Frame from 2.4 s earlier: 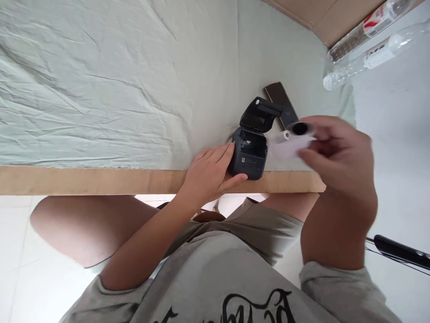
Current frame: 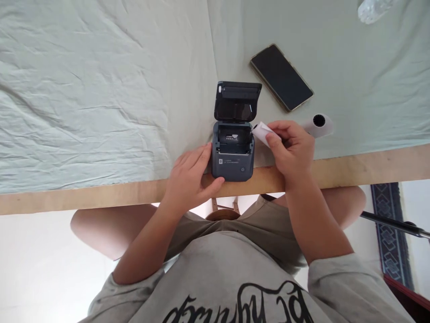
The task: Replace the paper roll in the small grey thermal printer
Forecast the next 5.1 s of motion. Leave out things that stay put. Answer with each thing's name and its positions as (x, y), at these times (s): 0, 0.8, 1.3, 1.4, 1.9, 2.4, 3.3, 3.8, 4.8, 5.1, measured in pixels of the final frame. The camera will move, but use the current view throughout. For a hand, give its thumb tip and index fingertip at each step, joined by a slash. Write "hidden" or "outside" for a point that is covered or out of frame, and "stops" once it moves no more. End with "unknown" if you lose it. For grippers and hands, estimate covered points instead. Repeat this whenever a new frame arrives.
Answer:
thicker white paper roll with small core: (265, 134) (232, 132) (233, 153) (234, 154) (234, 155) (234, 163) stops
left hand: (219, 176)/(214, 144) (222, 176)/(213, 146) (226, 184)/(225, 153) (226, 186)/(231, 161) (224, 182)/(230, 161) (225, 183)/(228, 154) (226, 181)/(224, 149) (225, 179)/(224, 145) (224, 180)/(224, 147) (224, 180)/(214, 143)
right hand: (267, 134)/(266, 130) (236, 137)/(242, 139) (236, 167)/(241, 172) (236, 174)/(238, 176) (258, 125)/(265, 94) (248, 142)/(255, 125) (246, 146)/(243, 131) stops

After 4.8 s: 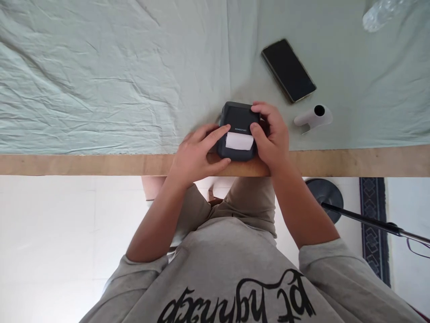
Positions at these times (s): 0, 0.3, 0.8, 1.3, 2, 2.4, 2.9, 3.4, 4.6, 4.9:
thicker white paper roll with small core: (239, 141) (239, 141) (239, 141) (239, 141) (239, 141) (239, 141) (239, 141) (239, 141) (285, 121) (283, 115)
left hand: (226, 157)/(229, 126) (226, 157)/(220, 122) (225, 157)/(219, 123) (223, 154)/(222, 118) (233, 164)/(219, 119) (231, 160)/(219, 118) (230, 159)/(220, 123) (227, 147)/(219, 120) (212, 140)/(219, 119) (213, 139)/(220, 119)
right hand: (253, 124)/(250, 109) (252, 124)/(249, 109) (251, 123)/(248, 108) (249, 126)/(246, 109) (249, 125)/(248, 111) (258, 120)/(262, 101) (253, 120)/(260, 103) (250, 136)/(264, 115) (281, 119)/(280, 115) (266, 116)/(277, 111)

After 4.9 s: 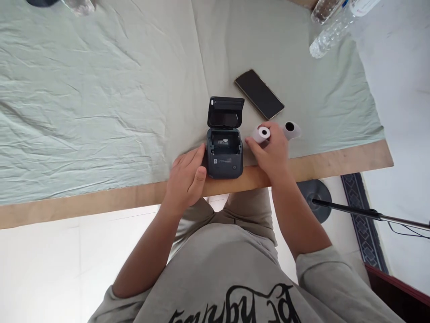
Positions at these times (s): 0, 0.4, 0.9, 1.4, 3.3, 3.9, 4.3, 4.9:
thin paper roll with wide black core: (290, 129) (290, 129) (285, 128) (239, 133) (225, 153) (226, 162) stops
left hand: (203, 168)/(207, 145) (204, 167)/(206, 145) (204, 167)/(207, 145) (211, 166)/(205, 146) (250, 55)/(239, 94) (251, 114)/(238, 127) (255, 122)/(240, 128) (208, 150)/(207, 138)
right hand: (247, 137)/(256, 131) (284, 132)/(301, 115) (278, 133)/(293, 120) (242, 139)/(232, 123) (230, 166)/(222, 167) (235, 168)/(233, 171) (236, 163)/(243, 168) (248, 158)/(248, 160)

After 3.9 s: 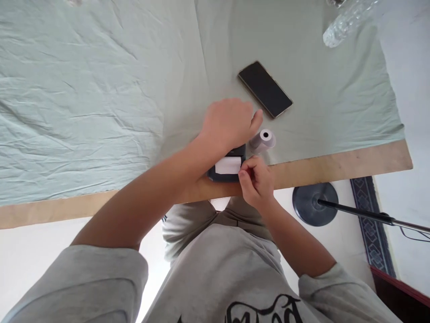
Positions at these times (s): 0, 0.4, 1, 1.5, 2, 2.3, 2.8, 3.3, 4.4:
thin paper roll with wide black core: (228, 165) (228, 165) (228, 165) (228, 165) (228, 165) (228, 165) (228, 165) (226, 151) (296, 130)
left hand: (255, 112)/(241, 126) (260, 121)/(243, 128) (208, 152)/(207, 139) (223, 182)/(209, 142) (225, 183)/(210, 143) (225, 181)/(211, 143) (222, 171)/(209, 144) (223, 172)/(208, 145) (211, 166)/(206, 144)
right hand: (237, 171)/(235, 174) (238, 165)/(245, 170) (251, 161)/(251, 162) (246, 161)/(240, 145) (247, 162)/(240, 143) (246, 160)/(240, 144) (242, 157)/(252, 157) (233, 141)/(229, 137) (285, 138)/(295, 127)

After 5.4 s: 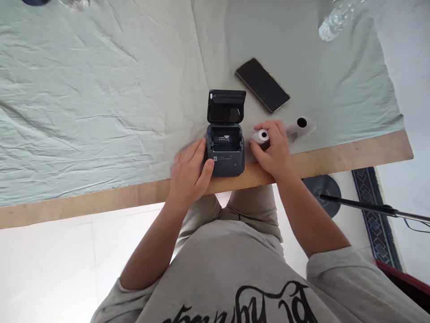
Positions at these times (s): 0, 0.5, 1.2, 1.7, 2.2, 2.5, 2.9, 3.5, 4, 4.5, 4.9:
thicker white paper roll with small core: (261, 136) (263, 135) (263, 129) (226, 132) (224, 148) (228, 149) (227, 151) (229, 159) stops
left hand: (211, 158)/(207, 139) (210, 158)/(207, 139) (212, 160)/(207, 140) (212, 162)/(206, 142) (207, 153)/(207, 138) (217, 154)/(207, 135) (217, 157)/(203, 132) (212, 135)/(206, 121) (220, 150)/(211, 127) (229, 180)/(206, 142) (228, 178)/(208, 139)
right hand: (253, 142)/(253, 130) (256, 139)/(255, 128) (255, 136)/(267, 117) (223, 138)/(221, 132) (224, 156)/(223, 160) (238, 149)/(236, 137) (248, 124)/(250, 104) (231, 139)/(233, 120) (235, 138)/(230, 121) (240, 139)/(236, 123) (241, 139)/(234, 124)

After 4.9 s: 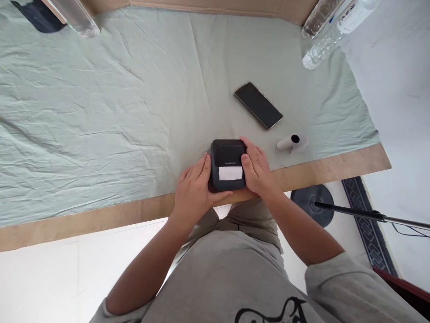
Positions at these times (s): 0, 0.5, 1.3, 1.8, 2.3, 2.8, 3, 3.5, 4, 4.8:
thin paper roll with wide black core: (290, 142) (290, 142) (290, 142) (290, 142) (290, 142) (290, 142) (291, 142) (262, 161) (230, 151) (230, 166)
thicker white paper roll with small core: (230, 172) (230, 172) (232, 160) (238, 156) (266, 145) (260, 146) stops
left hand: (231, 191)/(212, 154) (232, 187)/(212, 157) (226, 184)/(211, 158) stops
right hand: (243, 155)/(236, 140) (243, 156)/(238, 139) (236, 149)/(234, 148) (245, 158)/(234, 138) (253, 151)/(258, 136) (285, 144)/(296, 127) (281, 146)/(292, 130) (259, 163)/(250, 147) (234, 151)/(230, 152) (237, 180)/(232, 179)

